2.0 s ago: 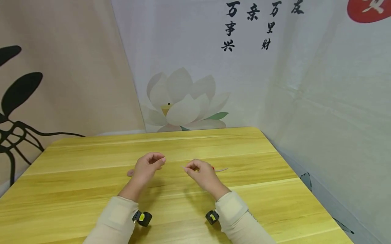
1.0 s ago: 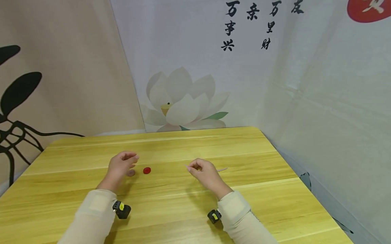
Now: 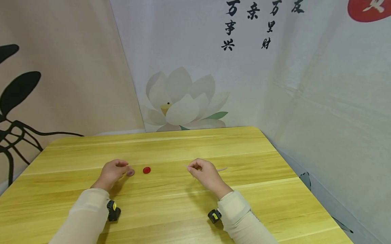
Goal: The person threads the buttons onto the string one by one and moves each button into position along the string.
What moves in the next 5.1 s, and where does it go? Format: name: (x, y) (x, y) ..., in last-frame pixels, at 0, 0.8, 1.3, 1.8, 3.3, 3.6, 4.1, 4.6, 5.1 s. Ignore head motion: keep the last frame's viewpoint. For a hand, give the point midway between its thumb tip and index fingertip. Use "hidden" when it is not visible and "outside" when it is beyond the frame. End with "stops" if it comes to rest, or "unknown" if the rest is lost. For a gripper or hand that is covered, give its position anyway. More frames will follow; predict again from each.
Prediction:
pale purple button: (131, 173) (131, 173) (132, 172) (132, 172) (139, 159) (145, 158) (157, 159) (168, 161) (178, 165)
left hand: (126, 166) (129, 170) (129, 172) (129, 172) (138, 161) (143, 159) (154, 160) (165, 163) (176, 166)

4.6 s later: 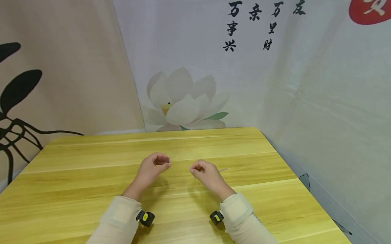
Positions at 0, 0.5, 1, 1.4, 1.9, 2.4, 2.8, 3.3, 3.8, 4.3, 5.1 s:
pale purple button: (169, 161) (179, 165) (184, 167) (185, 168) stops
left hand: (166, 162) (177, 166) (181, 168) (183, 168) stops

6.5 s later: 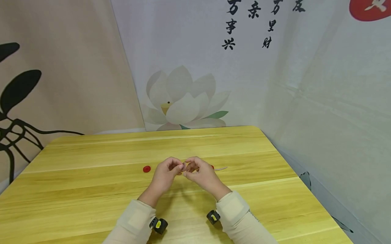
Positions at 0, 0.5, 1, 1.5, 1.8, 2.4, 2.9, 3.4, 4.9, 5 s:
pale purple button: (185, 167) (185, 169) (185, 169) (187, 169) (188, 168) (191, 166) (194, 164) (197, 163) (198, 167) (198, 168)
thin pale string: (218, 169) (218, 170) (218, 170) (218, 169) (218, 169) (185, 167) (187, 165) (189, 164) stops
right hand: (180, 167) (179, 167) (179, 169) (180, 170) (181, 169) (185, 167) (188, 165) (191, 165) (193, 171) (193, 171)

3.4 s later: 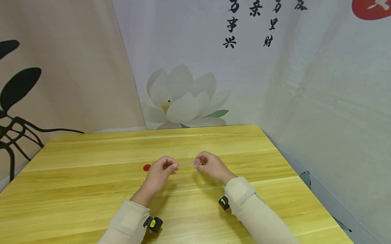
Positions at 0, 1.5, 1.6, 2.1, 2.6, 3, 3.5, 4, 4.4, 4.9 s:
thin pale string: (189, 163) (190, 165) (190, 165) (190, 166) (190, 168) (190, 169) (191, 170) (186, 169) (217, 168) (217, 168)
right hand: (192, 164) (193, 169) (193, 170) (192, 171) (191, 168) (187, 168) (184, 167) (179, 167) stops

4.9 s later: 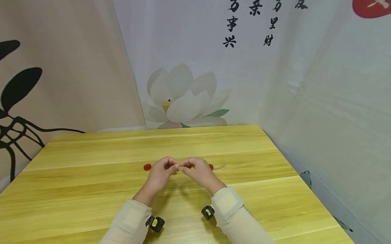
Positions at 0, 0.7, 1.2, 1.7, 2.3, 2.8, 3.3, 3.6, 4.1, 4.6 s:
left hand: (175, 165) (173, 163) (162, 155) (151, 152) (145, 156) (144, 160) (145, 165) (145, 166) stops

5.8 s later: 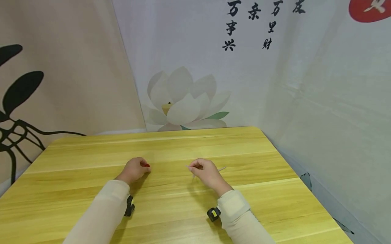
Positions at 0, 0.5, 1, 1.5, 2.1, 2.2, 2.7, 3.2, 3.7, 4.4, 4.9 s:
red button: (147, 165) (151, 164) (157, 161) (163, 159) (167, 157) (168, 157) (173, 158) (178, 162) (180, 164) stops
left hand: (145, 168) (148, 166) (155, 162) (160, 160) (165, 158) (166, 158) (171, 160) (176, 163) (178, 164) (180, 165) (181, 166)

